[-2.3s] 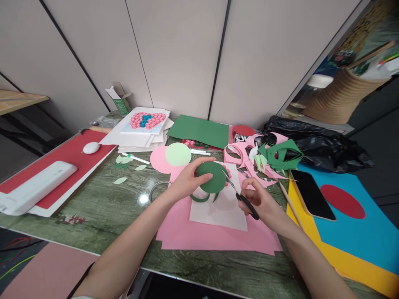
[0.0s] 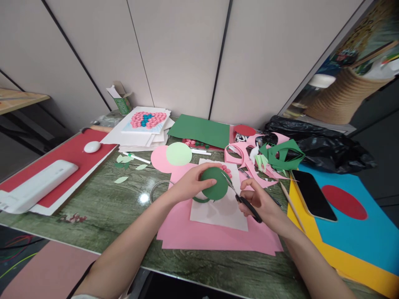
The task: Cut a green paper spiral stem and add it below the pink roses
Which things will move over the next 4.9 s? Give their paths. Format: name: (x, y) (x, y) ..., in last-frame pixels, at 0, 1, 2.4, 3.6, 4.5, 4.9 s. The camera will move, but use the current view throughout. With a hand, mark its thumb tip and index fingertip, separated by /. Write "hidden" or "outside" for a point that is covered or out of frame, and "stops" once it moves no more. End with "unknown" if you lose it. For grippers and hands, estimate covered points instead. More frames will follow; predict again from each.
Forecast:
dark green paper circle with spiral cut: (214, 184) (212, 180) (214, 182) (214, 176) stops
left hand: (216, 180)/(225, 167) (214, 178)/(220, 163) (217, 179)/(222, 165) (216, 180)/(219, 161) stops

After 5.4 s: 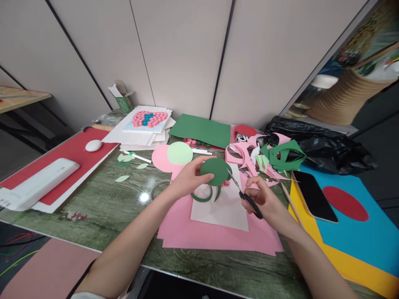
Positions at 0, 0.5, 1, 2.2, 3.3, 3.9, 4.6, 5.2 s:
dark green paper circle with spiral cut: (214, 173) (217, 178) (217, 176) (218, 178) (216, 175) (218, 180) (217, 179) (217, 176)
left hand: (213, 175)/(217, 159) (218, 180)/(224, 164) (216, 178)/(221, 162) (217, 180)/(225, 164) (212, 174)/(218, 160) (216, 179)/(225, 167) (213, 176)/(219, 161) (214, 174)/(217, 160)

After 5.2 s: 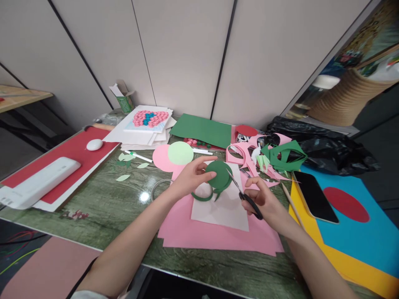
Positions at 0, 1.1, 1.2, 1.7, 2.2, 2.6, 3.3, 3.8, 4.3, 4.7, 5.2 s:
left hand: (215, 174)/(218, 160) (218, 180)/(222, 163) (217, 180)/(222, 162) (215, 177)/(220, 162) (216, 179)/(224, 165) (218, 182)/(227, 167) (215, 178)/(221, 163) (215, 174)/(217, 161) (219, 180)/(222, 162) (219, 181)/(223, 164) (215, 176)/(219, 160)

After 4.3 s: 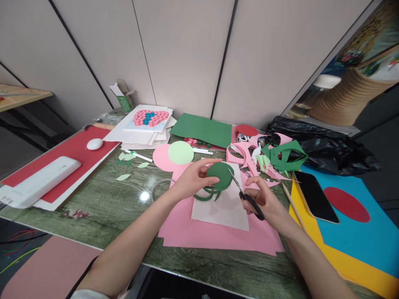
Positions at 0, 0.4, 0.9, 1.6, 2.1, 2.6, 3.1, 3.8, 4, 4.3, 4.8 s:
left hand: (220, 180)/(222, 162) (219, 180)/(223, 164) (215, 176)/(220, 160) (218, 179)/(225, 165) (216, 177)/(222, 163) (214, 175)/(219, 160) (214, 173)/(218, 160) (217, 177)/(222, 163) stops

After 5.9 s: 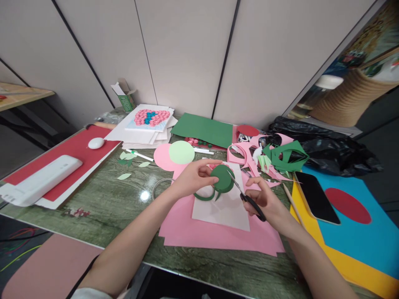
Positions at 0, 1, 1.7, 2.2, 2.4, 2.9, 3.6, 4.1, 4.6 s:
left hand: (218, 180)/(224, 164) (218, 180)/(226, 167) (217, 179)/(225, 165) (215, 175)/(220, 165) (216, 172)/(219, 162) (219, 178)/(223, 162) stops

